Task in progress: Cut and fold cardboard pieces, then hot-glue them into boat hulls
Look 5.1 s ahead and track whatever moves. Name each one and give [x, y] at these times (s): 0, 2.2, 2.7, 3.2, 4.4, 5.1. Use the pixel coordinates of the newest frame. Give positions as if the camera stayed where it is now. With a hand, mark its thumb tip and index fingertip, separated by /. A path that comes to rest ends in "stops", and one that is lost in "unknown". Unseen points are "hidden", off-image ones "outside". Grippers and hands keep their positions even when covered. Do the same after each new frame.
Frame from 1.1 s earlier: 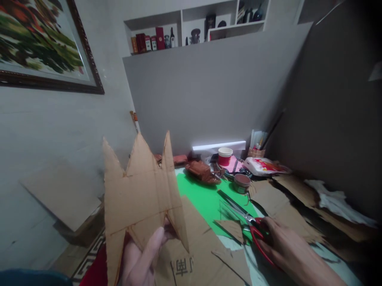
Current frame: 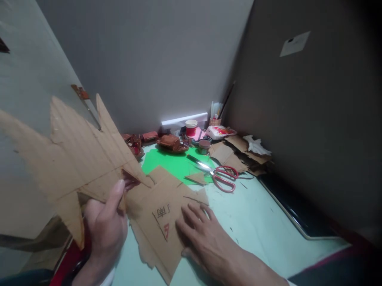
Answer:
zigzag cardboard hull cutout: [81, 167] hidden hidden [139, 178] [183, 213] [181, 232]
triangular cardboard scrap: [198, 179] [198, 179] [198, 179] [191, 178] hidden [241, 204]
right hand: [182, 247]/[177, 225] [228, 215]/[225, 214] [241, 202]/[240, 198] [190, 185]/[192, 181] [186, 194]/[190, 195] [188, 207]/[190, 206]

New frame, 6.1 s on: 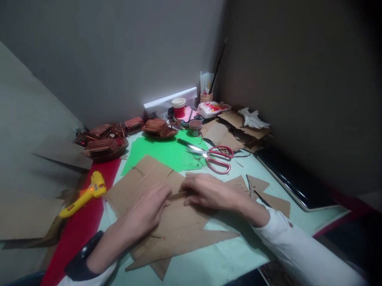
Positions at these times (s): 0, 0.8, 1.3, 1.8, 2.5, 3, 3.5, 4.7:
zigzag cardboard hull cutout: [176, 225] [178, 232] [180, 234] [175, 223] [172, 223] [178, 224] [174, 235] [163, 181]
left hand: [166, 199]/[169, 206] [165, 211]/[174, 207] [163, 217]/[172, 220] [163, 207]/[167, 209] [159, 214]/[170, 206] [156, 217]/[166, 220] [150, 231]/[166, 225] [155, 165]/[154, 160]
right hand: [186, 201]/[185, 195] [190, 216]/[187, 205] [195, 214]/[191, 212] [190, 206]/[190, 203] [184, 208]/[182, 205] [193, 219]/[188, 213] [192, 216]/[189, 223] [175, 160]/[164, 164]

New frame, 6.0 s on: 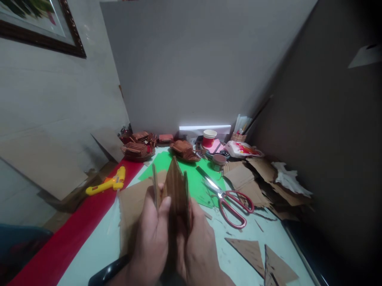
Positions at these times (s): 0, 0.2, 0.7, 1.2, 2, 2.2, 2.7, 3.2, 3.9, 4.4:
zigzag cardboard hull cutout: [173, 203] [173, 207] [170, 212] [167, 216] [159, 222] [160, 223] [151, 235] [174, 214] [187, 232] [195, 268]
left hand: [167, 194]/[167, 185] [168, 197]/[164, 193] [163, 211]/[158, 181] [150, 202]/[160, 177] [143, 182]/[154, 169] [146, 181]/[153, 168] [131, 187]/[145, 187] [158, 193]/[156, 188] [176, 198]/[180, 189] [161, 276]/[182, 273]
right hand: [179, 221]/[180, 191] [173, 224]/[185, 195] [179, 224]/[192, 193] [167, 252]/[184, 185] [166, 235]/[171, 189] [162, 240]/[168, 195] [141, 261]/[149, 209] [169, 224]/[184, 187] [192, 219]/[188, 186] [215, 277]/[207, 260]

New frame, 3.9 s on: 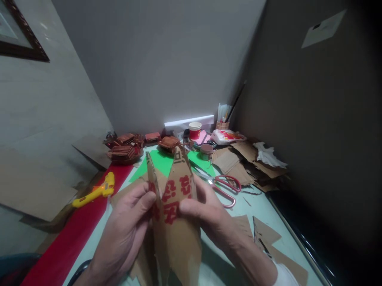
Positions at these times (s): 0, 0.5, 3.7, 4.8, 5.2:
zigzag cardboard hull cutout: [174, 218] [181, 247] [189, 242] [183, 227] [194, 211]
left hand: [160, 189]/[165, 181] [149, 262]/[171, 255] [161, 254]/[189, 248] [169, 252]/[183, 239] [155, 230]/[180, 214]
right hand: [176, 206]/[173, 177] [199, 250]/[192, 238] [205, 267]/[189, 256] [213, 234]/[197, 210] [203, 189]/[197, 175]

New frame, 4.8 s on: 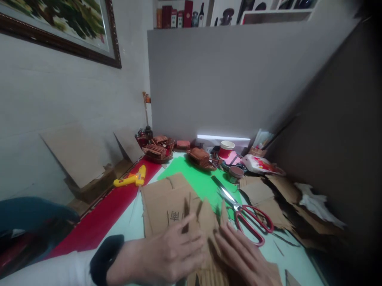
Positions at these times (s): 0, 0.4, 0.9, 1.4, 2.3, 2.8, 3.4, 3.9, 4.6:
zigzag cardboard hull cutout: [206, 242] [227, 231] [205, 229] [203, 234] [207, 242] [213, 243] [212, 243] [220, 240] [212, 241]
left hand: [191, 261]/[204, 255] [189, 233]/[213, 228] [202, 200]/[197, 190] [203, 205]/[202, 196] [207, 218]/[208, 218] [199, 222]/[204, 214] [208, 223]/[213, 224] unknown
right hand: [235, 264]/[224, 231] [242, 212]/[231, 195] [219, 211]/[206, 207] [215, 213]/[212, 208] [213, 217]/[205, 209] [219, 224]/[209, 212] [215, 219]/[207, 212] [222, 226]/[210, 218] [219, 221]/[212, 197]

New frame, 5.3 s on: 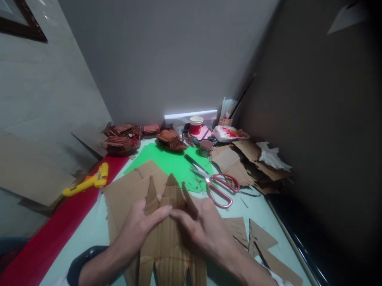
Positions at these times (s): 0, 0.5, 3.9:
zigzag cardboard hull cutout: [169, 234] [157, 227] [104, 205]
left hand: [172, 203]/[172, 197] [153, 187]/[154, 176] [118, 273]/[109, 208]
right hand: [173, 209]/[173, 213] [188, 205]/[181, 208] [136, 218]/[117, 182]

